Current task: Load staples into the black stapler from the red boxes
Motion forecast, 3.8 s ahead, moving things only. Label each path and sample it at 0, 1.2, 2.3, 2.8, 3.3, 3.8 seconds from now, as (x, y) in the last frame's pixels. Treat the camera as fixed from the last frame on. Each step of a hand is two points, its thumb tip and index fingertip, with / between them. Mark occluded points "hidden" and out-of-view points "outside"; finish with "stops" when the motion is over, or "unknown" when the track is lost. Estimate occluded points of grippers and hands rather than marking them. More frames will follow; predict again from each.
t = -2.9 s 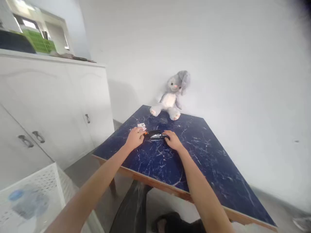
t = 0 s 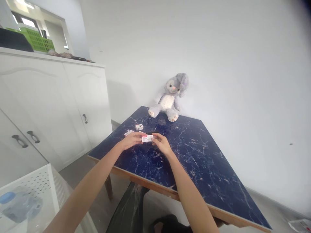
right hand: (152, 139)/(151, 135) (160, 132)/(160, 131) (155, 134)/(156, 135) stops

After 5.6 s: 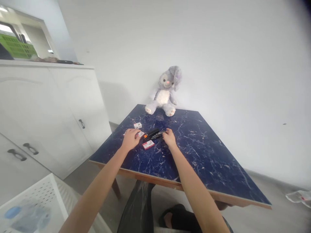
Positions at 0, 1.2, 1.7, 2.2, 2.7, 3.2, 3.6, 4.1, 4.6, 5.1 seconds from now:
black stapler: (153, 135) (155, 135) (153, 135) (153, 134) (165, 134) (168, 135) (170, 140) (170, 140) (169, 140) (169, 136)
red and white staple box: (148, 144) (148, 144) (148, 144) (148, 144) (180, 144) (182, 147) stops
red and white staple box: (140, 134) (144, 140) hidden hidden hidden (161, 144) (160, 146) stops
small white box: (138, 125) (145, 133) (145, 133) (144, 132) (160, 133) (162, 134) (163, 137) (159, 131) stops
left hand: (139, 136)/(141, 132) (148, 143)/(148, 137) (148, 143)/(147, 138) (148, 142)/(147, 134) (162, 141)/(162, 137) (163, 142)/(164, 135) (157, 138)/(162, 136) (154, 141)/(160, 136) (153, 143)/(160, 132) (156, 143)/(160, 131)
right hand: (163, 133)/(164, 127) (161, 135)/(161, 126) (160, 138)/(157, 129) (157, 136)/(158, 131) (180, 149)/(178, 146) (171, 137)/(166, 130) (173, 143)/(170, 137) (173, 143)/(170, 138) (172, 143)/(170, 138) (171, 140)/(173, 137)

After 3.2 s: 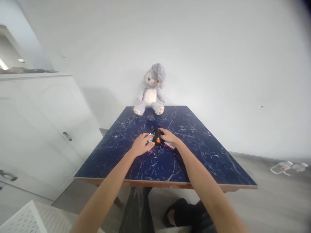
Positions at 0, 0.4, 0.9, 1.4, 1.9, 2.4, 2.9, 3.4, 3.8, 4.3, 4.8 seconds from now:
black stapler: (157, 135) (160, 141) (160, 141) (158, 141) (158, 137) (155, 137) (156, 137) (157, 137) (158, 137) (157, 138) (151, 140)
left hand: (153, 143)/(154, 136) (147, 141)/(151, 137) (144, 144)/(150, 137) (144, 146)/(150, 134) (146, 145)/(149, 132) (145, 138)/(147, 135) (143, 138)/(148, 136) (143, 135)/(146, 131) (146, 136)/(148, 136) (146, 137)/(147, 135) (143, 138)/(145, 135)
right hand: (161, 137)/(155, 130) (164, 142)/(160, 137) (164, 143)/(160, 138) (162, 143)/(160, 138) (161, 140)/(163, 136) (159, 140)/(162, 137) (163, 140)/(163, 139) (166, 138)/(166, 135) (172, 136)/(169, 134) (171, 136)/(169, 134) (155, 144)/(156, 144)

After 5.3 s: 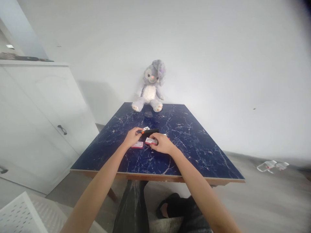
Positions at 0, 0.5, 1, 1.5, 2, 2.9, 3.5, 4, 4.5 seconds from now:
red and white staple box: (151, 141) (147, 146) (141, 150) stops
red and white staple box: (138, 145) (138, 145) (147, 132) (146, 141) (150, 135) (158, 133) (153, 134) stops
left hand: (140, 134)/(144, 131) (135, 129)/(137, 128) (141, 129)/(142, 129) (147, 137)/(148, 131) (146, 137)/(149, 132) (149, 139)/(150, 137) (149, 135)/(151, 131) (149, 136)/(151, 132) (148, 136)/(149, 132)
right hand: (152, 145)/(150, 140) (144, 151)/(144, 145) (148, 138)/(151, 136) (145, 146)/(145, 135) (151, 136)/(151, 133) (159, 130)/(158, 127) (157, 130)/(157, 134) (156, 137)/(155, 136) (155, 139)/(154, 131)

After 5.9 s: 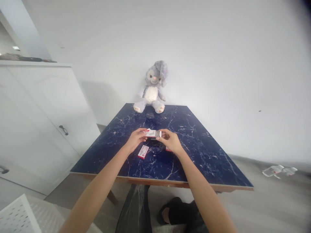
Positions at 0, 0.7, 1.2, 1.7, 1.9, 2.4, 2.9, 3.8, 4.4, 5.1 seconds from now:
red and white staple box: (168, 149) (168, 149) (168, 149) (169, 143) (166, 142) (158, 140) (155, 138) (151, 136) (152, 137) (154, 137)
red and white staple box: (151, 133) (153, 135) (153, 137) (158, 143) (158, 145) (159, 152) stops
left hand: (147, 133)/(147, 130) (151, 139)/(149, 133) (151, 139)/(152, 134) (152, 145)/(155, 140) (153, 147)/(156, 143) (154, 141)/(157, 135) (151, 136)/(152, 134) (148, 134)/(148, 132) (148, 134)/(149, 132) (151, 137)/(151, 134)
right hand: (158, 138)/(159, 132) (160, 134)/(158, 133) (168, 136)/(170, 138) (167, 147)/(168, 139) (168, 142)/(169, 138) (154, 146)/(156, 133) (158, 143)/(157, 132) (160, 141)/(157, 137) (160, 141)/(158, 142) (165, 135)/(163, 136)

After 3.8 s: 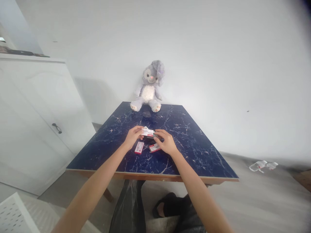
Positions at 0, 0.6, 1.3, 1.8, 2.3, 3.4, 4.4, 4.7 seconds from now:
red and white staple box: (148, 133) (148, 134) (150, 134) (152, 138) (153, 138) (148, 131) (151, 135) (151, 135)
left hand: (144, 131)/(144, 129) (145, 131)/(145, 130) (147, 134)/(148, 131) (150, 142)/(152, 136) (151, 144)/(152, 141) (148, 135)/(148, 131) (149, 137)/(150, 132) (149, 137)/(151, 133)
right hand: (156, 137)/(153, 134) (156, 138)/(154, 138) (161, 132)/(159, 133) (161, 132)/(158, 133) (161, 132)/(159, 134) (161, 130)/(160, 133) (159, 133)/(157, 132) (157, 135)/(154, 133)

